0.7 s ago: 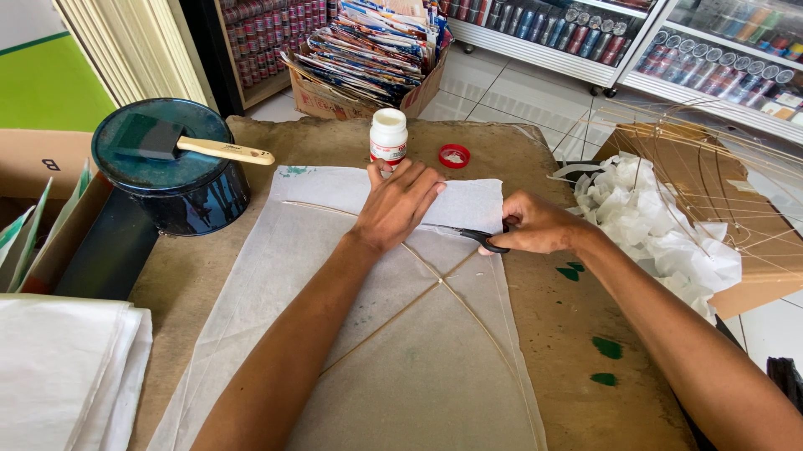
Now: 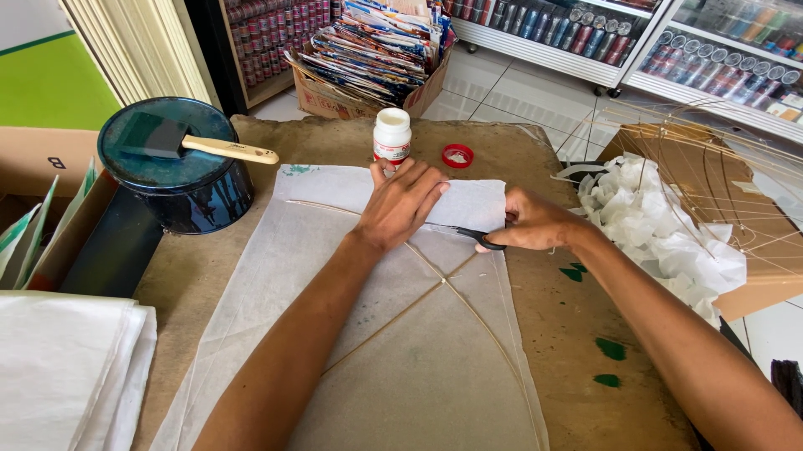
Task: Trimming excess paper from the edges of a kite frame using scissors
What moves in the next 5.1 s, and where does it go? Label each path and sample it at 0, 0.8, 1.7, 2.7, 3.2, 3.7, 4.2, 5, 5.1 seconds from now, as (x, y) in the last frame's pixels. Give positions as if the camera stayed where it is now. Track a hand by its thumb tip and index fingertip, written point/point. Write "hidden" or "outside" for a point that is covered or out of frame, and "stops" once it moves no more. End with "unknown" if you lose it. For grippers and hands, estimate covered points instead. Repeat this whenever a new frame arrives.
black-handled scissors: (476, 234) (465, 232) (473, 234) (498, 240) (503, 235) (484, 234) (483, 233) (470, 228) (470, 228)
left hand: (445, 186)/(439, 189) (445, 186)/(437, 188) (401, 190)/(408, 182) (427, 190)/(423, 189) (423, 178)/(419, 177) (431, 180)/(426, 180) (425, 177)/(421, 178) stops
right hand: (482, 248)/(484, 245) (475, 244)/(486, 220) (476, 253)/(490, 248) (497, 263)/(509, 246) (502, 260)/(512, 246) (488, 256)/(487, 230) (490, 255)/(494, 231) (474, 249)/(479, 224) (474, 246)/(479, 222)

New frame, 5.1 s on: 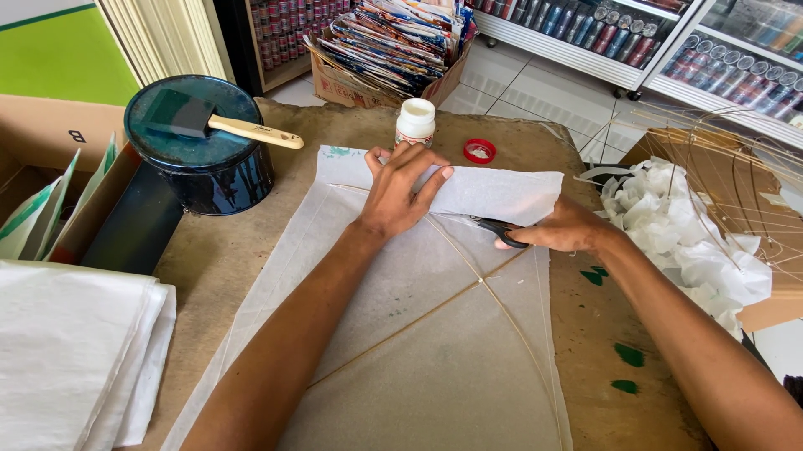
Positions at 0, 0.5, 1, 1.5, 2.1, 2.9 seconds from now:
left hand: (448, 169)/(448, 170) (449, 170)/(448, 170) (448, 171)/(448, 170) (448, 171)/(448, 169) (447, 169)/(449, 168) (391, 159)/(402, 151)
right hand: (495, 243)/(500, 219) (492, 241)/(499, 216) (482, 239)/(492, 210) (474, 245)/(481, 215) (467, 241)/(473, 213) (468, 242)/(477, 203)

